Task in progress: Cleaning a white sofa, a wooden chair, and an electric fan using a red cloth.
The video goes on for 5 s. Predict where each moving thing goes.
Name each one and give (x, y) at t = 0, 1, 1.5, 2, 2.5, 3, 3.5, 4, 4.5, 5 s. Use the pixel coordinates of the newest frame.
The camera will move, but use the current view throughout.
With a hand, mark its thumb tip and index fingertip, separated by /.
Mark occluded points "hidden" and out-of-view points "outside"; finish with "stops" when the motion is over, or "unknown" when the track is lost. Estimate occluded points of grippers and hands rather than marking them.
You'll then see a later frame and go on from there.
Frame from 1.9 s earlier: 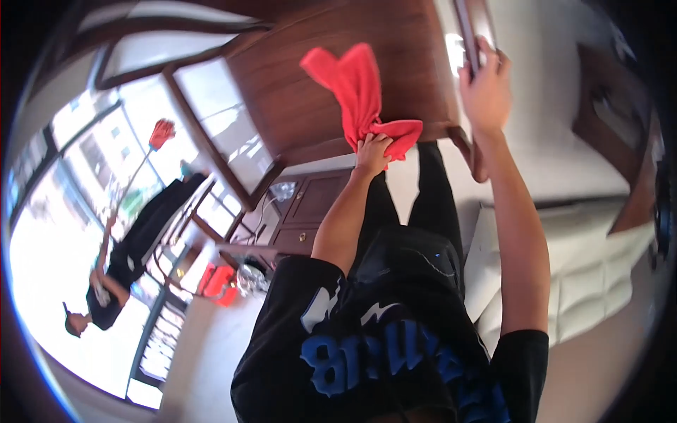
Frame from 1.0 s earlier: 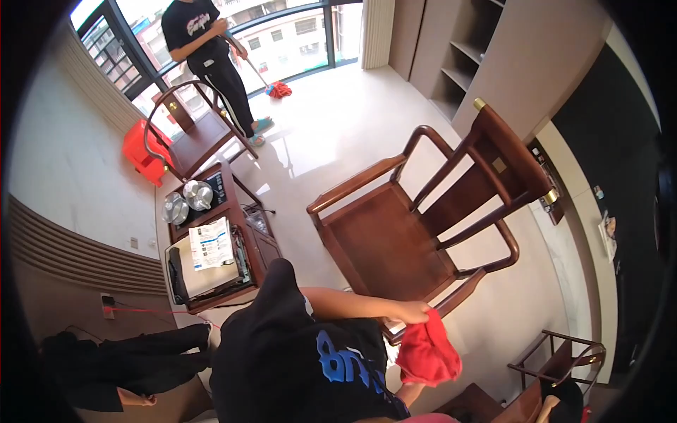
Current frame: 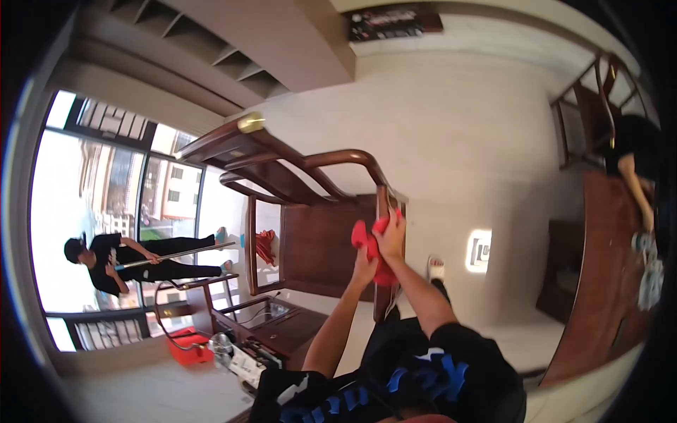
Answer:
red cloth: (377, 245) (450, 304) (583, 307) (586, 291) (603, 280) (596, 276) (572, 266) (593, 215) (590, 223) (576, 259)
left hand: (375, 259)/(368, 242) (460, 293)/(473, 287) (579, 296)/(587, 277) (576, 292)/(591, 282) (594, 285)/(605, 276) (586, 279)/(597, 268) (565, 265)/(574, 254) (585, 211)/(590, 200) (579, 218)/(586, 207) (560, 261)/(573, 248)
right hand: (374, 232)/(392, 208) (455, 304)/(454, 301) (565, 325)/(576, 330) (575, 293)/(586, 292) (592, 286)/(600, 285) (585, 281)/(593, 281) (558, 271)/(570, 267) (584, 219)/(593, 215) (580, 238)/(591, 232) (562, 282)/(574, 278)

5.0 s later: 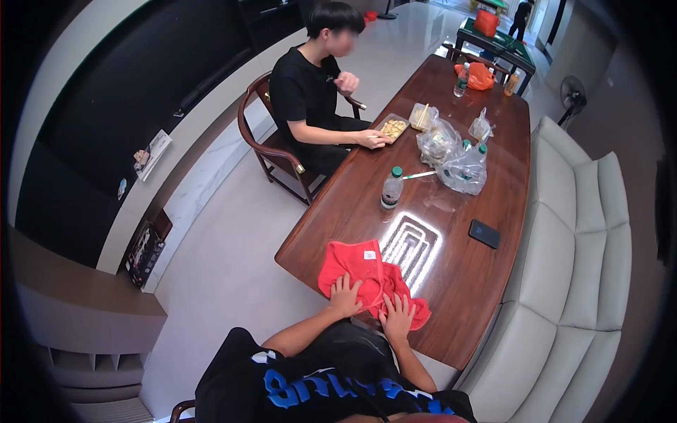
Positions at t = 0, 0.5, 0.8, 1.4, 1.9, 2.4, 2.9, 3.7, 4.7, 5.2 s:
red cloth: (370, 282) (388, 293) (410, 273) (407, 309) (432, 295) (430, 314) (441, 319) (483, 298) (506, 186) (502, 141)
left hand: (359, 304)/(359, 280) (364, 320)/(380, 296) (386, 299)/(403, 276) (402, 316)/(405, 313) (424, 313)/(427, 293) (416, 331)/(424, 317) (434, 332)/(434, 324) (493, 305)/(485, 292) (516, 197)/(508, 185) (513, 152)/(505, 140)
right hand: (379, 312)/(386, 295) (391, 321)/(402, 307) (412, 294)/(422, 281) (407, 345)/(422, 331) (445, 304)/(453, 291) (440, 336)/(446, 321) (460, 326)/(464, 313) (499, 292)/(494, 283) (512, 191)/(507, 180) (514, 149)/(508, 139)

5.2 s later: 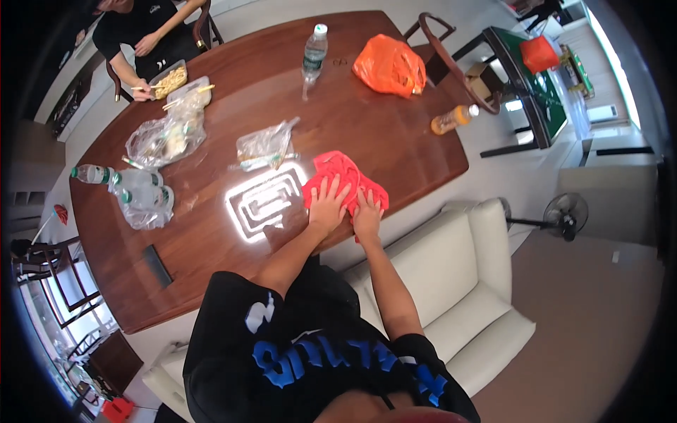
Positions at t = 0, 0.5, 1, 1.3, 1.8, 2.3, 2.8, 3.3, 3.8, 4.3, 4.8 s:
red cloth: (344, 183) (357, 123) (378, 178) (388, 181) (421, 170) hidden hidden hidden (433, 155) (439, 159) (388, 177)
left hand: (343, 209)/(346, 185) (355, 138)/(353, 112) (374, 189)/(372, 168) (391, 187)/(383, 165) (414, 183)/(418, 159) unknown
right hand: (355, 208)/(359, 187) (368, 143)/(368, 123) (390, 208)/(387, 189) (468, 206)/(464, 193) (616, 248)/(631, 232) (628, 230)/(643, 217) (638, 217)/(650, 205) (642, 222)/(654, 211) (637, 230)/(648, 213) (629, 255)/(647, 228) (393, 203)/(391, 178)

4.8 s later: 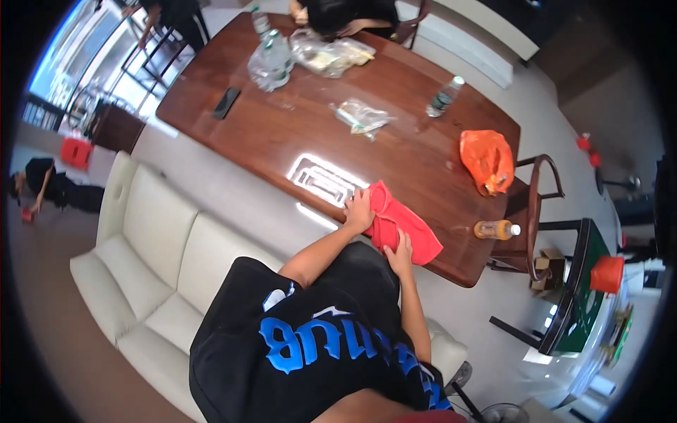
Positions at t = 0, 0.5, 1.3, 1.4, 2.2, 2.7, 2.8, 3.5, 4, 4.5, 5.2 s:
red cloth: (400, 224) (385, 224) (406, 226) (404, 230) (357, 198) (410, 249) (412, 249) (447, 291) (492, 348) (511, 364) (552, 380)
left hand: (371, 212)/(369, 194) (378, 227)/(384, 204) (381, 229)/(390, 208) (379, 234)/(389, 214) (322, 201)/(334, 178) (394, 249)/(409, 243) (397, 247)/(411, 244) (464, 298)/(463, 294) (506, 349)/(506, 350) (527, 362)/(521, 367) (547, 351)/(547, 344)
right hand: (384, 246)/(401, 228) (374, 231)/(387, 215) (389, 230)/(404, 207) unknown

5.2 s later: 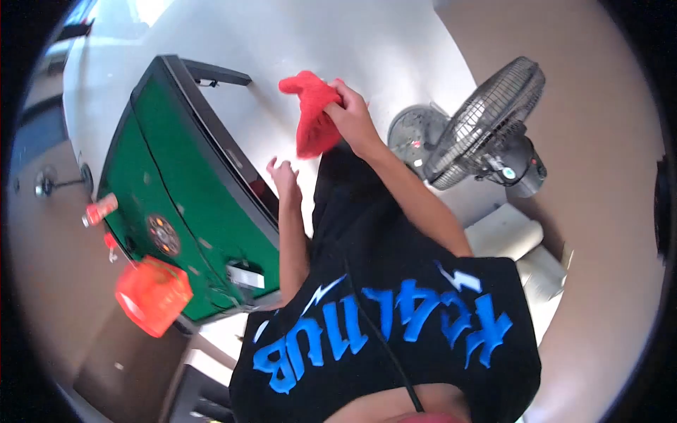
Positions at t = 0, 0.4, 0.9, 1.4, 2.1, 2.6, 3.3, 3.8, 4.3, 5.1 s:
red cloth: (315, 113) (194, 27) (134, 42) (85, 60) (53, 99) (35, 144) (38, 151) (37, 177) (42, 186) (45, 184)
left hand: (285, 160)/(273, 157) (217, 43)/(216, 37) (132, 61)/(126, 68) (83, 82)/(83, 84) (50, 111)/(54, 109) (34, 143)/(35, 144) (36, 153)/(37, 151) (36, 192)/(36, 197) stops
right hand: (317, 103)/(311, 95) (177, 22)/(177, 13) (143, 16)/(141, 18) (84, 44)/(89, 40) (47, 116)/(50, 114) (36, 140)/(37, 141) (35, 147)/(39, 146) (37, 179)/(38, 179) (41, 190)/(44, 187) (44, 191)/(46, 187)

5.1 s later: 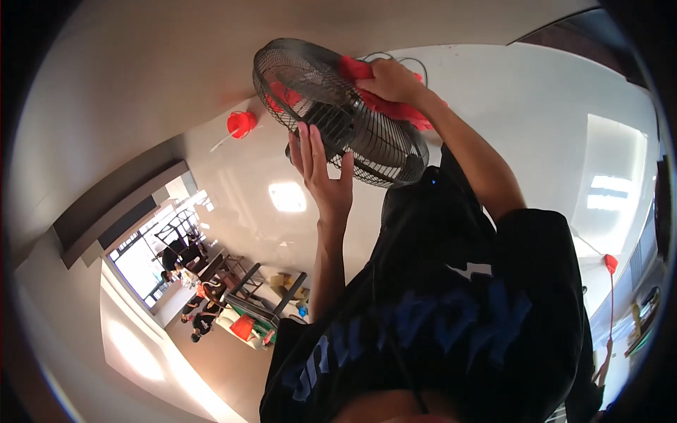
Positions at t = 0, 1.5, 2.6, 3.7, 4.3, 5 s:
red cloth: (383, 93) (391, 103) (385, 113) (399, 100) (376, 84) (351, 69)
left hand: (344, 152)/(311, 126) (337, 154)/(297, 128) (327, 143)/(289, 118) (347, 147)/(306, 115) (349, 143)/(314, 117) (357, 150)/(330, 122)
right hand: (353, 86)/(372, 82) (353, 104)/(370, 103) (352, 106)/(367, 107) (380, 118)/(390, 108) (356, 103)/(373, 94) (315, 62)/(328, 53)

